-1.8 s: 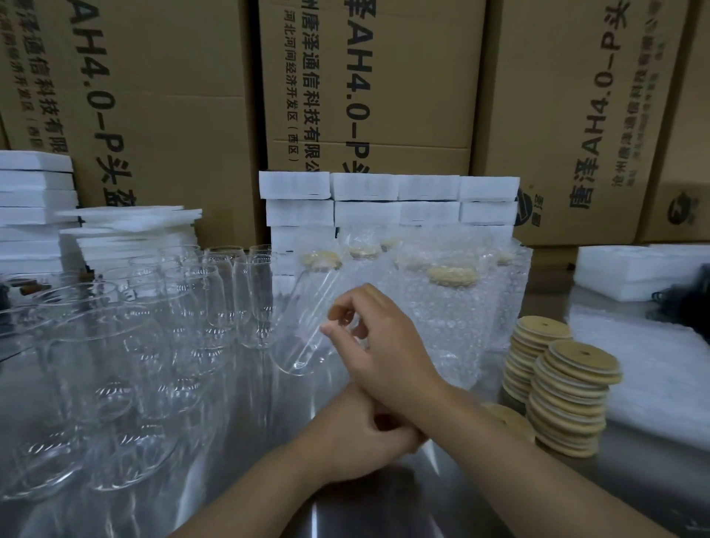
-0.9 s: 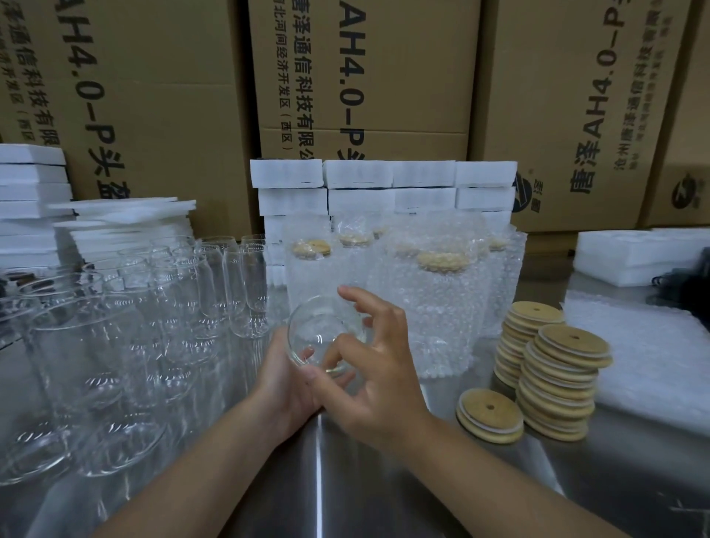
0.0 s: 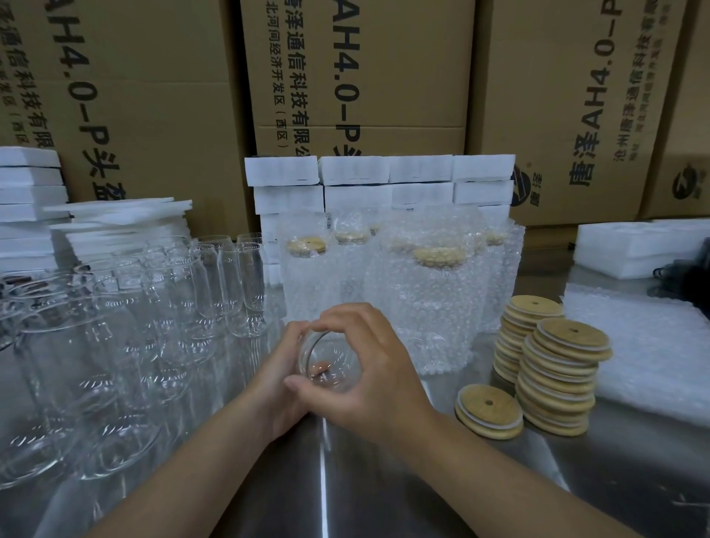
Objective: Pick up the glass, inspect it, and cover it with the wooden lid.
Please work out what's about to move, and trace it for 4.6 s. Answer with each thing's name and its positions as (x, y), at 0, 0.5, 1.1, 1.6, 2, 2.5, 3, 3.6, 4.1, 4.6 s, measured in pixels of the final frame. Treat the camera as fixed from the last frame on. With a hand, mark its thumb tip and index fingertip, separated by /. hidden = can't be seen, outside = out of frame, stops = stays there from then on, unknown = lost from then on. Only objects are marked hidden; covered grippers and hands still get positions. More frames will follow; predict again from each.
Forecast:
clear glass cup: (330, 358) (336, 352) (337, 349) (354, 339) (346, 325) (326, 319) (291, 307) (310, 320) (333, 325) (339, 325)
left hand: (316, 324)/(337, 330) (321, 325)/(338, 332) (295, 313)/(318, 326) (374, 384)/(318, 297) (376, 378)/(312, 299) (365, 364)/(318, 308) (324, 311)/(298, 304) (264, 289)/(336, 320) (301, 298)/(359, 336) (313, 303)/(359, 327)
right hand: (291, 374)/(313, 322) (309, 350)/(328, 325) (361, 304)/(356, 314) (417, 286)/(399, 285) (398, 276)/(374, 277) (343, 307)/(347, 264) (331, 323)/(322, 299) (282, 387)/(307, 289) (292, 383)/(330, 286) (312, 353)/(343, 292)

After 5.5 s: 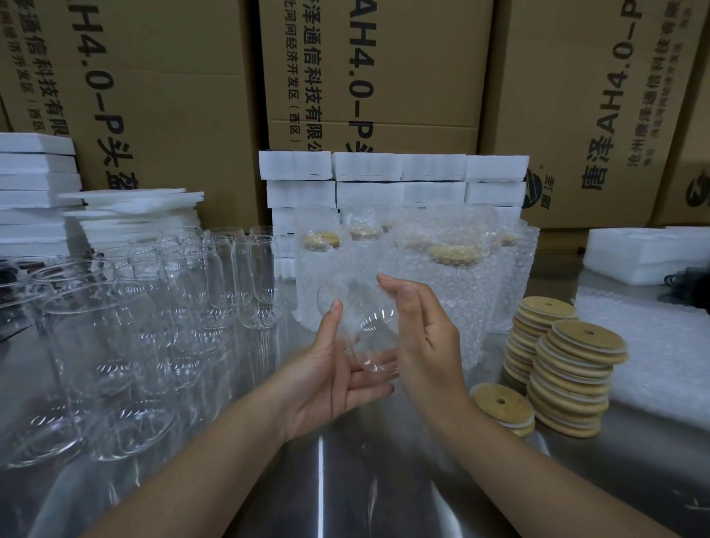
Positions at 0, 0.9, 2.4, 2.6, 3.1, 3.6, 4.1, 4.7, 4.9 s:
clear glass cup: (362, 322) (380, 306) (386, 317) (386, 314) (399, 322) (384, 325) (383, 318) (375, 320) (355, 322)
left hand: (342, 300)/(385, 328) (403, 343)/(359, 282) (389, 330)/(360, 283) (373, 324)/(370, 289) (358, 324)/(370, 295) (388, 347)/(356, 300) (371, 322)/(359, 295) (367, 318)/(376, 307) (370, 331)/(349, 299)
right hand: (403, 282)/(378, 279) (394, 284)/(419, 248) (401, 283)/(402, 258) (370, 291)/(394, 262) (370, 298)/(441, 263) (379, 288)/(413, 262) (397, 283)/(388, 271) (385, 267)/(376, 282) (400, 269)/(403, 326)

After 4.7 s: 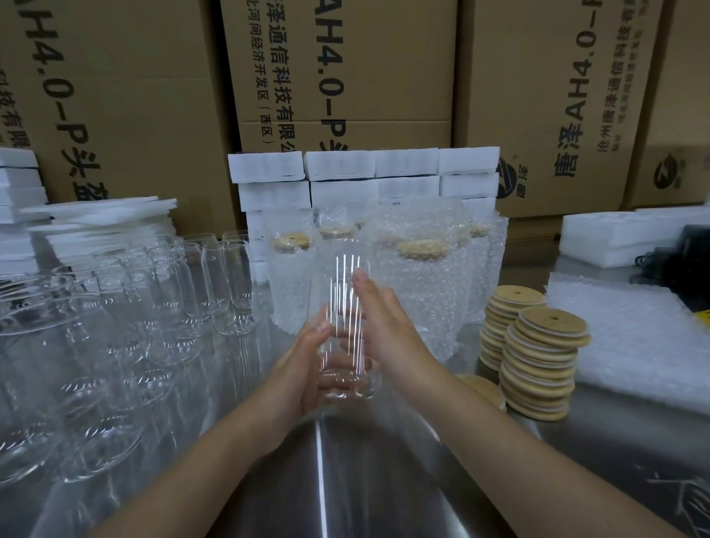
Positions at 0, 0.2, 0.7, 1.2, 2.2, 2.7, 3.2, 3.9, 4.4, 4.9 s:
clear glass cup: (345, 319) (325, 322) (328, 324) (322, 323) (357, 341) (355, 344) (365, 345) (303, 304) (271, 293) (283, 296)
round wooden lid: (479, 395) (479, 395) (462, 402) (418, 257) (366, 272) (359, 272) (371, 272) (272, 226) (222, 214) (233, 218)
bubble wrap bag: (627, 335) (627, 335) (627, 335) (627, 335) (627, 335) (627, 335) (627, 327) (438, 291) (358, 378) (366, 369)
left hand: (336, 317)/(348, 306) (338, 331)/(321, 300) (342, 334)/(317, 295) (351, 335)/(310, 301) (377, 383)/(350, 309) (373, 379)/(349, 310) (374, 383)/(351, 314) (329, 325)/(297, 280) (307, 305)/(258, 269) (314, 314)/(279, 275)
right hand: (347, 266)/(346, 281) (363, 267)/(374, 323) (450, 413)/(432, 389) (395, 250)/(422, 227) (363, 274)/(352, 253) (372, 271)/(361, 257) (574, 315)/(582, 316) (416, 234)/(422, 255) (291, 408)/(332, 391) (323, 345)/(340, 391)

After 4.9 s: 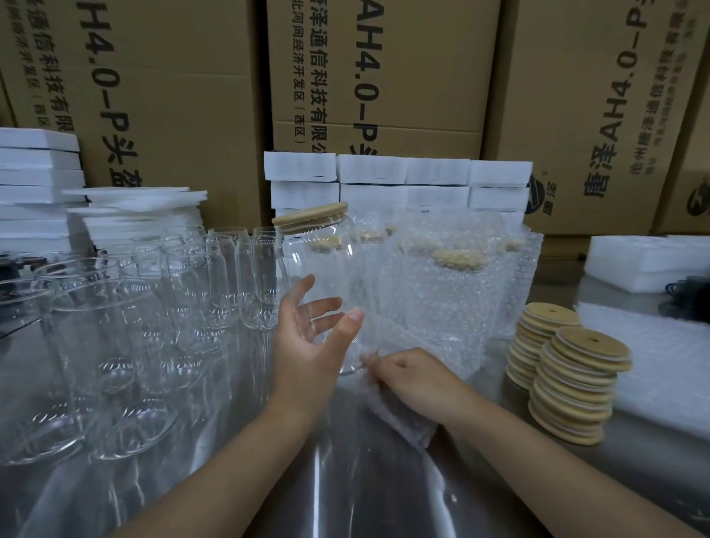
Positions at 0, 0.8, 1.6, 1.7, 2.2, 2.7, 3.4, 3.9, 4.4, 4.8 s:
clear glass cup: (325, 295) (321, 296) (350, 306) (355, 306) (372, 322) (406, 315) (419, 317) (415, 323) (334, 310) (382, 330)
round wooden lid: (311, 216) (304, 216) (338, 222) (345, 224) (388, 253) (439, 256) (448, 254) (443, 257) (308, 241) (398, 275)
bubble wrap bag: (399, 375) (400, 376) (394, 359) (395, 359) (389, 359) (393, 348) (398, 340) (396, 348) (389, 362) (392, 358)
left hand: (358, 315)/(320, 274) (351, 310)/(323, 278) (371, 326)/(350, 284) (378, 330)/(350, 282) (399, 352)/(350, 287) (366, 321)/(339, 283) (346, 323)/(355, 306) (423, 385)/(360, 272) (374, 333)/(305, 266) (399, 349)/(330, 259)
right hand: (356, 347)/(370, 395) (369, 434)/(350, 377) (379, 346)/(395, 364) (381, 340)/(392, 354) (411, 294)/(380, 324) (380, 317)/(414, 293) (385, 324)/(429, 290) (378, 328)/(417, 293) (366, 352)/(379, 286) (348, 372)/(381, 300)

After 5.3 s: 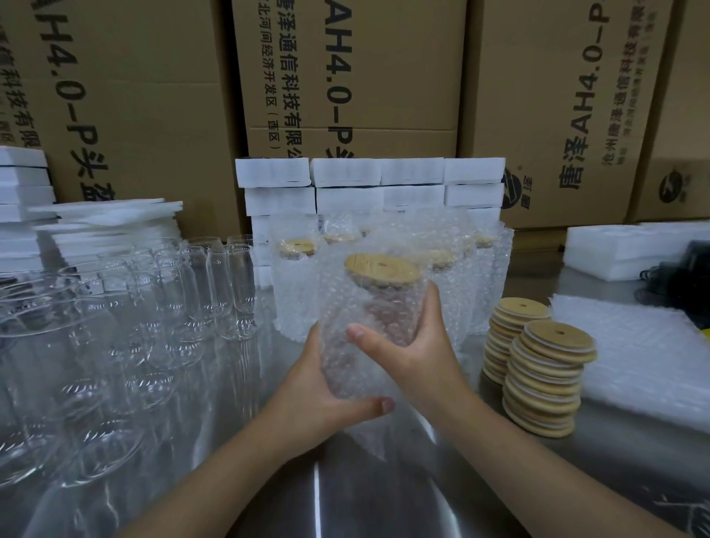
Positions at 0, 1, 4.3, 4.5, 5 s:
clear glass cup: (369, 333) (424, 299) (345, 296) stops
round wooden lid: (383, 270) (446, 245) (345, 250) stops
bubble wrap bag: (372, 344) (415, 286) (345, 291) stops
clear glass cup: (234, 292) (234, 292) (333, 313) (332, 302) (342, 327)
left hand: (397, 409)/(341, 309) (395, 440)/(393, 402) (278, 305)/(261, 287) (279, 314)/(294, 319) (299, 316)/(326, 339)
right hand: (345, 336)/(391, 268) (385, 296)/(465, 244) (335, 335)/(343, 332) (330, 332)/(341, 331) (333, 330)/(369, 268)

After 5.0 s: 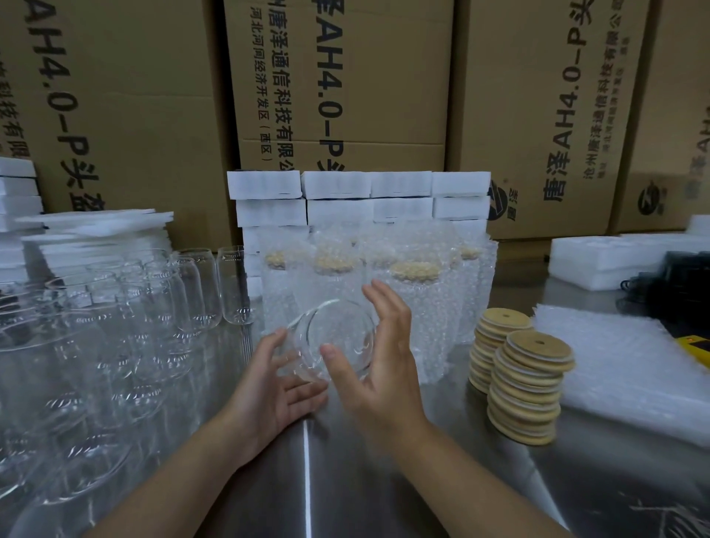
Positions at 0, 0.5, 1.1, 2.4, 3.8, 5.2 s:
clear glass cup: (331, 338) (321, 350) (318, 344) (334, 356) (360, 335) (316, 334)
left hand: (289, 328)/(316, 350) (286, 327)/(314, 340) (303, 343)/(283, 329) (347, 413)/(304, 310) (348, 358)/(344, 332) (318, 345)/(339, 330)
right hand: (320, 342)/(355, 282) (283, 388)/(327, 305) (346, 336)/(352, 303) (393, 318)/(366, 333) (346, 308)/(383, 278) (317, 334)/(320, 289)

